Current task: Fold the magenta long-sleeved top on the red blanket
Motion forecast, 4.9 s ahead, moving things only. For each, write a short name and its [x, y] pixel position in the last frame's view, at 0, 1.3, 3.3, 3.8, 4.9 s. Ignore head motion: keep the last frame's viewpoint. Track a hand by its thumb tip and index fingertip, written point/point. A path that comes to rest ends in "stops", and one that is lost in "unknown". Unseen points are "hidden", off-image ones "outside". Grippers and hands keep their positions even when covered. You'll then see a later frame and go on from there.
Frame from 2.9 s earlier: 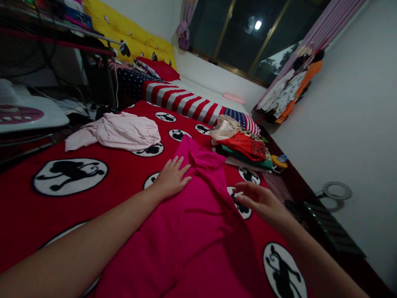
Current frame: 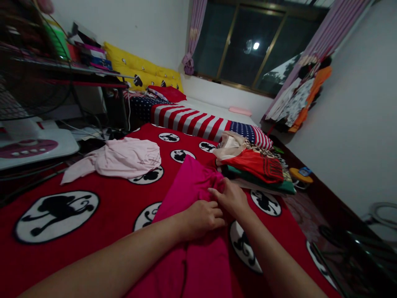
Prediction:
magenta long-sleeved top: [192, 236] [192, 231] [180, 281] [201, 209] [188, 270]
left hand: [219, 225]/[224, 226] [183, 174]/[183, 163] outside [185, 183]/[192, 197] [161, 246]/[168, 229]
right hand: [211, 188]/[218, 185] [213, 166]/[215, 161] outside [225, 197]/[224, 198] [227, 254]/[221, 235]

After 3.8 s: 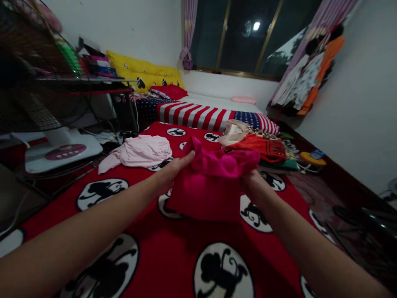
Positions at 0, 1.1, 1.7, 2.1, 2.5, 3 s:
magenta long-sleeved top: [210, 182] [203, 226] [203, 222] [204, 222] [203, 220] [202, 230]
left hand: [195, 160]/[202, 174] [181, 208]/[184, 201] [200, 194]/[198, 174] [206, 173]/[208, 170] [202, 176]/[201, 176] [198, 161]/[206, 171]
right hand: [229, 173]/[229, 175] [233, 214]/[227, 202] [209, 179]/[206, 177] [219, 170]/[220, 180] [224, 175]/[217, 168] [212, 172]/[211, 176]

